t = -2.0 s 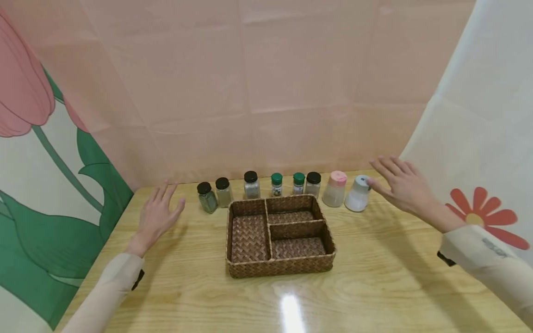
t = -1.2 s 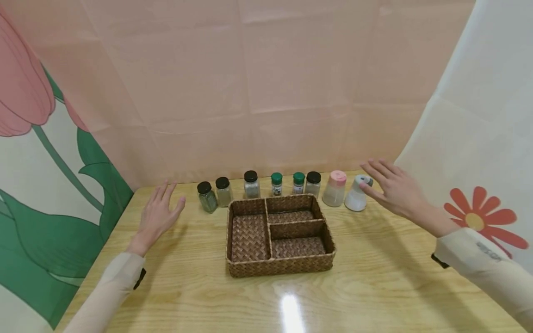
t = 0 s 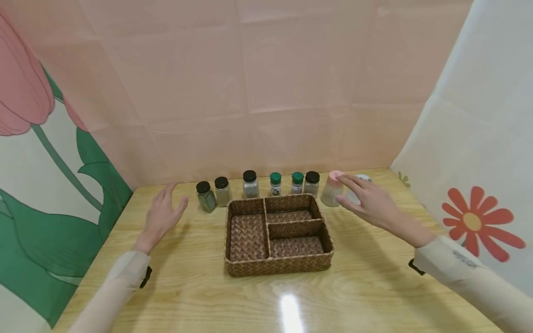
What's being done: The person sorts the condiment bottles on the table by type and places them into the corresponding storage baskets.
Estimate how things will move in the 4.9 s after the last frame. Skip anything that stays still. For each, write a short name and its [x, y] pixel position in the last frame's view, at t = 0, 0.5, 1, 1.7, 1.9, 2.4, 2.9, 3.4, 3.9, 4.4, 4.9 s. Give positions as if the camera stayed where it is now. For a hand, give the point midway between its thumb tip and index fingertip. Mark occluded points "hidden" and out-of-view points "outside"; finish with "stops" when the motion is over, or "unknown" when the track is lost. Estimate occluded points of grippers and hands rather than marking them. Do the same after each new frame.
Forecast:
left hand: [195, 189] [197, 187] [206, 185] [214, 184] [215, 184] [218, 185] [220, 186] [220, 187] [219, 188] [216, 188] [213, 184]
right hand: [352, 188] [336, 201] [328, 208] [327, 212] stops

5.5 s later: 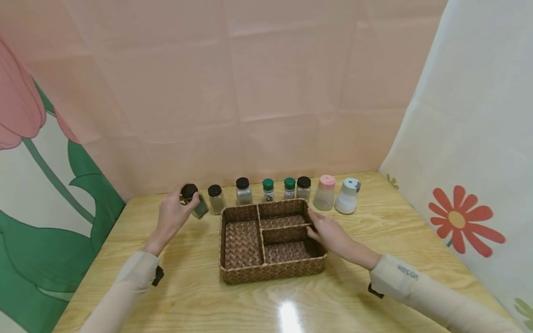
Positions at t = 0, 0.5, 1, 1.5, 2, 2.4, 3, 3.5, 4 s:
black-lidded jar of green herbs: [195, 201] [206, 196] [218, 195] [226, 198] [234, 202] [238, 207] [238, 213] [240, 216] [240, 217]
left hand: [208, 189] [220, 185] [232, 184] [241, 187] [250, 191] [254, 197] [256, 203] [258, 208] [258, 209]

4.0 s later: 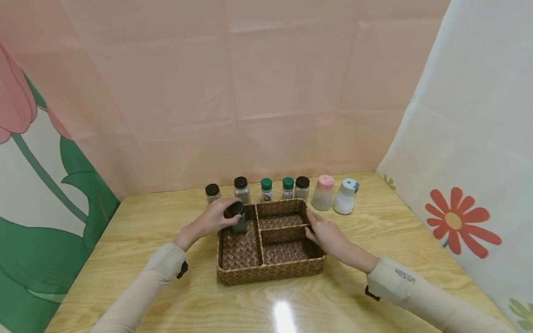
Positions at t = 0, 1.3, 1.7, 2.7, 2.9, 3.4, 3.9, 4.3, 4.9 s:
left hand: [256, 209] [256, 207] [255, 206] [253, 204] [251, 203] [242, 197] [237, 192] [232, 189] [229, 186]

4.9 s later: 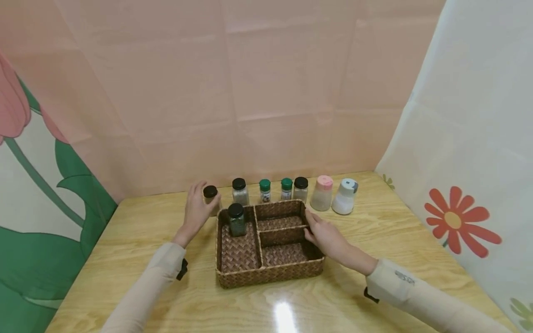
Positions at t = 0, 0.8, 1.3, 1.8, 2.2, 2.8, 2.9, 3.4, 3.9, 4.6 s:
black-lidded jar of beige powder: [212, 201] [212, 200] [212, 200] [212, 201] [212, 203] [209, 201] [208, 200] [204, 198] stops
left hand: [227, 188] [227, 190] [227, 191] [227, 193] [227, 194] [225, 191] [224, 190] [220, 187] [218, 184] [217, 182]

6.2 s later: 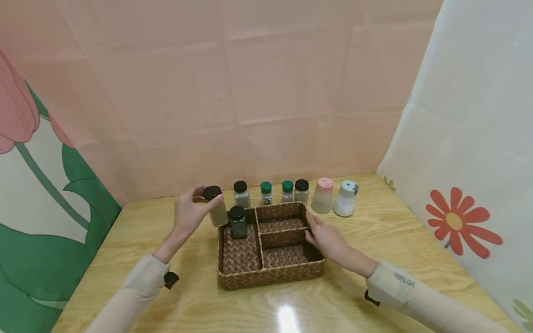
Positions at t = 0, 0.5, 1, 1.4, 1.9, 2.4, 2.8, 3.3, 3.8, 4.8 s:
black-lidded jar of beige powder: [216, 206] [221, 210] [227, 214] [229, 217] [234, 221] [236, 225] [238, 228] [239, 230] [239, 233] [239, 237]
left hand: [230, 193] [236, 196] [242, 198] [244, 201] [249, 206] [252, 210] [253, 213] [255, 216] [255, 220] [255, 228]

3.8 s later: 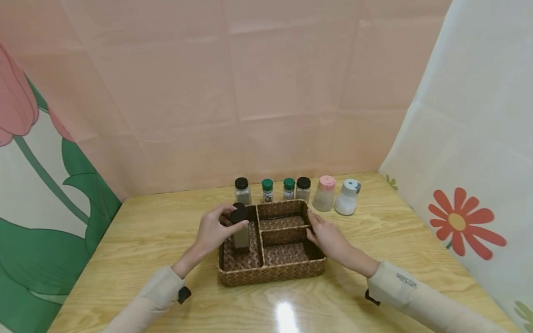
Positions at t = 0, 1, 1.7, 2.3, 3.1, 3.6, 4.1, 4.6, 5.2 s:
left hand: [257, 217] [256, 225] [255, 227] [258, 226] [256, 221] [253, 216] [252, 210] [251, 196] [249, 188]

